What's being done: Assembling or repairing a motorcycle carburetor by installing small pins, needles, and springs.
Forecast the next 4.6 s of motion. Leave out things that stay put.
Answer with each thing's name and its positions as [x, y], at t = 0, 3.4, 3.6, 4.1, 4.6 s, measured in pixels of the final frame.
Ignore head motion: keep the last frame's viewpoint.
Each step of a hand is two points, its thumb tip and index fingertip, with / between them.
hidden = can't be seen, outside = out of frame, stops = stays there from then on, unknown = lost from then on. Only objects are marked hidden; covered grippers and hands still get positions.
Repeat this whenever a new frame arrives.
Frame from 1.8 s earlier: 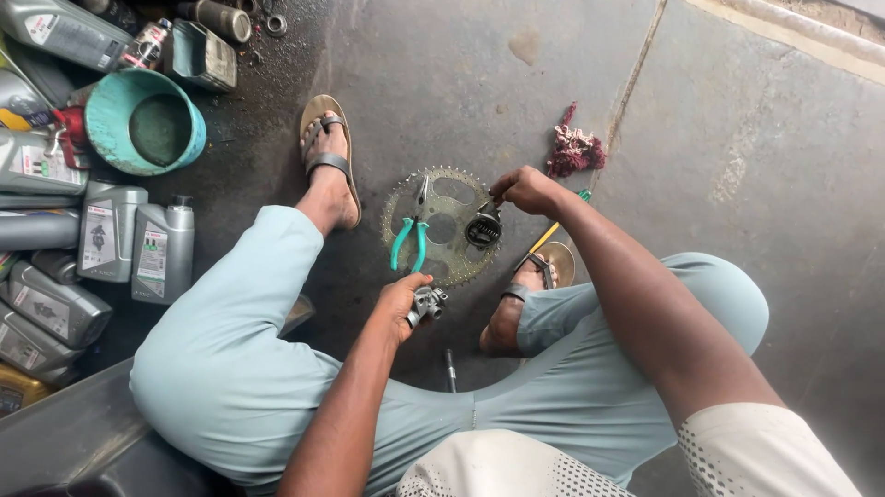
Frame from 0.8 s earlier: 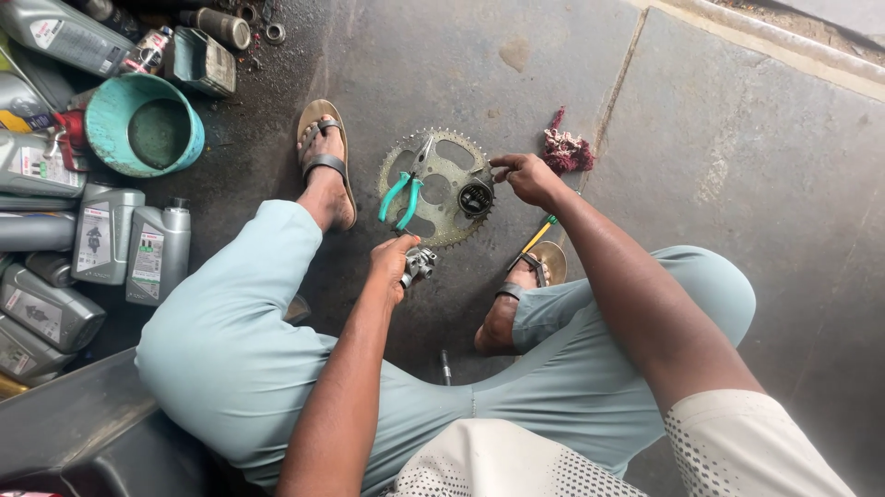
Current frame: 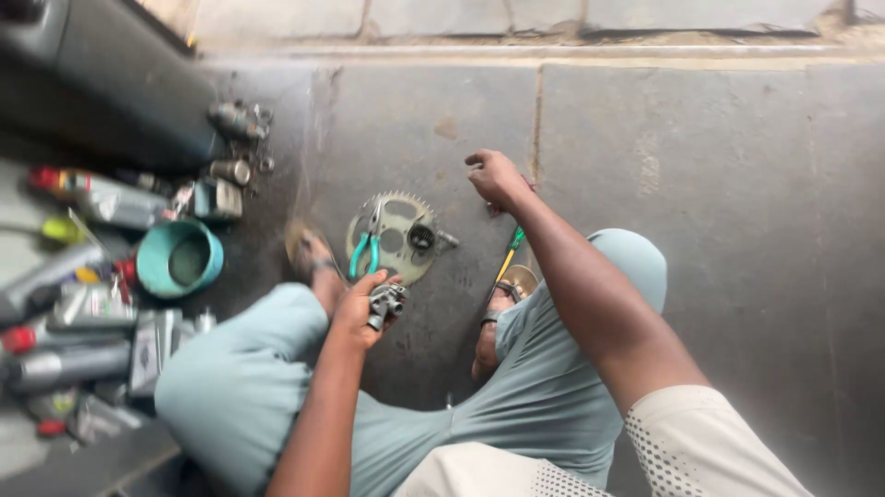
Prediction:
grey metal carburetor body: [386, 302] [326, 182] [366, 209] [339, 225] [312, 241]
left hand: [380, 271]/[387, 273] [306, 168]/[315, 163] [367, 186]/[361, 159] [372, 198]/[381, 187] [293, 207]/[310, 198]
right hand: [477, 175]/[470, 162] [528, 118]/[532, 117] [430, 154]/[429, 151] [380, 183]/[387, 171] [439, 156]/[439, 137]

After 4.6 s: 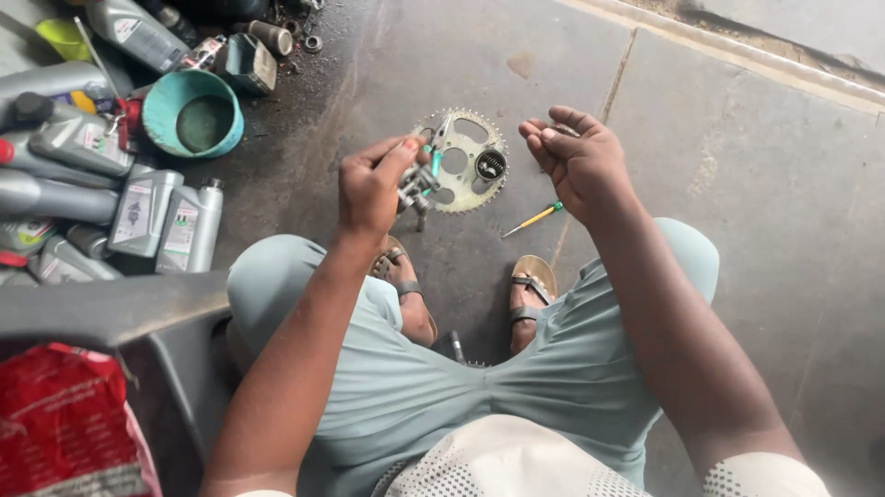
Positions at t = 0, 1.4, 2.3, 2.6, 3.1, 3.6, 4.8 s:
grey metal carburetor body: [415, 184] [468, 182] [458, 159] [462, 162] [420, 141] [415, 116] [414, 110]
small brass screw with spring: hidden [491, 117] [484, 88] [489, 90] [482, 144] [451, 193] [460, 155]
left hand: [410, 144]/[423, 139] [473, 150]/[484, 150] [466, 127]/[470, 116] [472, 125]/[477, 119] [410, 93]/[422, 94] [397, 72]/[412, 75] [397, 70]/[415, 72]
right hand: [551, 132]/[551, 112] [489, 154]/[484, 148] [488, 125]/[482, 115] [485, 129]/[481, 118] [494, 152]/[491, 149] [459, 211]/[464, 206] [546, 210]/[552, 206]

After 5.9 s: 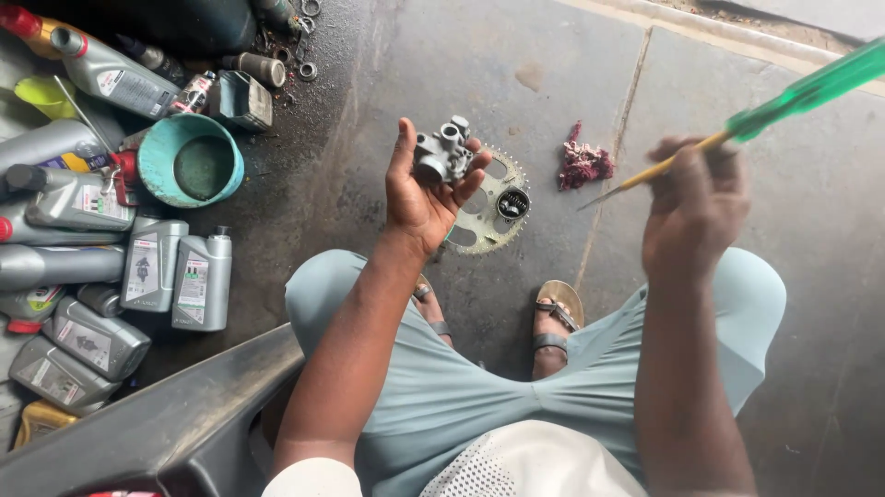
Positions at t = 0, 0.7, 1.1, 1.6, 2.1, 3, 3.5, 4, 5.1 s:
grey metal carburetor body: [442, 153] [414, 175] [446, 178] [441, 177] [418, 173] [438, 177] [436, 176] [423, 172] [439, 163]
green and yellow screwdriver: [719, 139] [585, 245] [537, 276] [519, 277] [589, 260] [521, 277] [510, 284] [561, 266] [582, 252]
left hand: [402, 123]/[460, 134] [368, 152]/[430, 157] [413, 151]/[447, 153] [405, 153]/[442, 157] [375, 146]/[433, 154] [402, 153]/[454, 162] [397, 155]/[441, 157] [380, 146]/[437, 153] [404, 146]/[441, 152]
right hand: [695, 150]/[701, 138] [565, 249]/[587, 237] [522, 274]/[534, 275] [502, 275]/[514, 274] [566, 250]/[586, 243] [508, 271]/[508, 265] [496, 285]/[497, 276] [539, 250]/[543, 250] [565, 251]/[572, 241]

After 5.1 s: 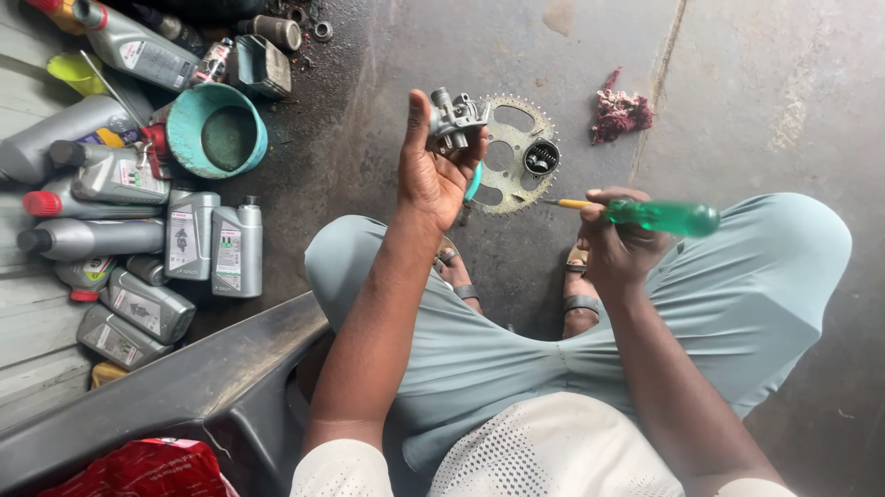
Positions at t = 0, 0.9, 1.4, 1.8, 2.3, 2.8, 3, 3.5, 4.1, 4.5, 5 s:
grey metal carburetor body: [454, 120] [447, 132] [460, 138] [471, 132] [428, 132] [446, 163] [446, 163] [509, 180] [521, 167] stops
green and yellow screwdriver: [608, 210] [527, 226] [542, 264] [558, 280] [617, 244] [564, 241] [596, 240] [596, 299] [606, 286] [603, 281] [603, 279]
left hand: [415, 102]/[455, 109] [406, 100]/[447, 110] [412, 107]/[460, 106] [434, 110]/[474, 111] [381, 126]/[430, 110] [406, 145]/[457, 141] [403, 143]/[449, 144] [474, 152]/[512, 159] [495, 149]/[519, 150] stops
right hand: [589, 209]/[597, 198] [518, 232]/[516, 196] [529, 232]/[528, 212] [548, 245]/[545, 224] [572, 215]/[547, 204] [527, 233]/[506, 233] [554, 209]/[536, 201] [530, 238]/[538, 225] [536, 217]/[543, 208] stops

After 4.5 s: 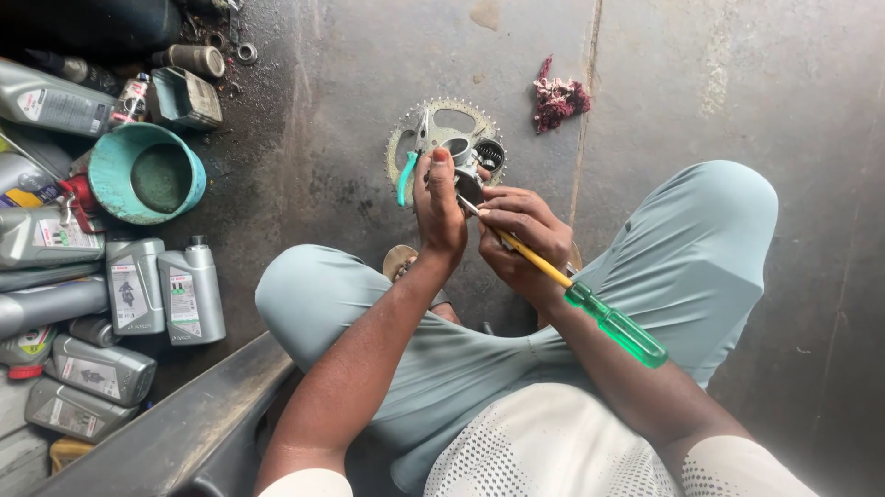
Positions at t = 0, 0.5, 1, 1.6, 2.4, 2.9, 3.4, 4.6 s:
grey metal carburetor body: [463, 168] [466, 170] [427, 154] [387, 154] [384, 208] [454, 202] [411, 203] [481, 213]
green and yellow screwdriver: [557, 276] [557, 273] [645, 232] [645, 229] [624, 242] [551, 272] [582, 258] [553, 248]
throttle slide with needle: hidden hidden hidden hidden hidden [496, 211] [508, 203] [509, 188]
left hand: [434, 156]/[458, 155] [438, 159]/[461, 155] [384, 129]/[436, 135] [329, 130]/[403, 133] [339, 168]/[419, 211] [432, 160]/[479, 193] [370, 160]/[443, 193] [486, 183]/[493, 182]
right hand: [484, 222]/[487, 211] [486, 219]/[489, 207] [580, 171]/[576, 160] [587, 165]/[590, 153] [570, 177]/[573, 160] [486, 236]/[497, 202] [515, 219]/[529, 196] [503, 202]/[521, 180]

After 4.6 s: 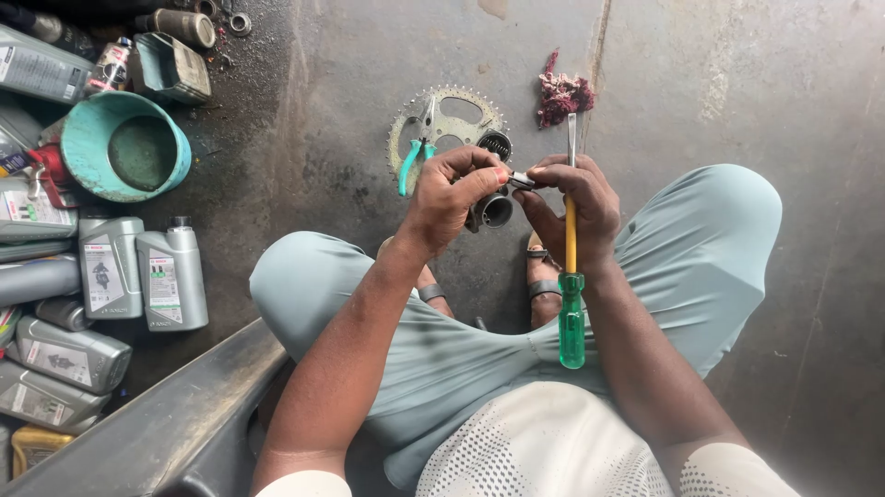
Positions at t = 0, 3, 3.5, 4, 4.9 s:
grey metal carburetor body: [489, 206] hidden hidden [346, 270] [379, 191]
green and yellow screwdriver: [571, 248] [690, 113] stops
right hand: [515, 195]/[536, 173] outside outside [686, 112]/[693, 120] [563, 148]/[563, 123]

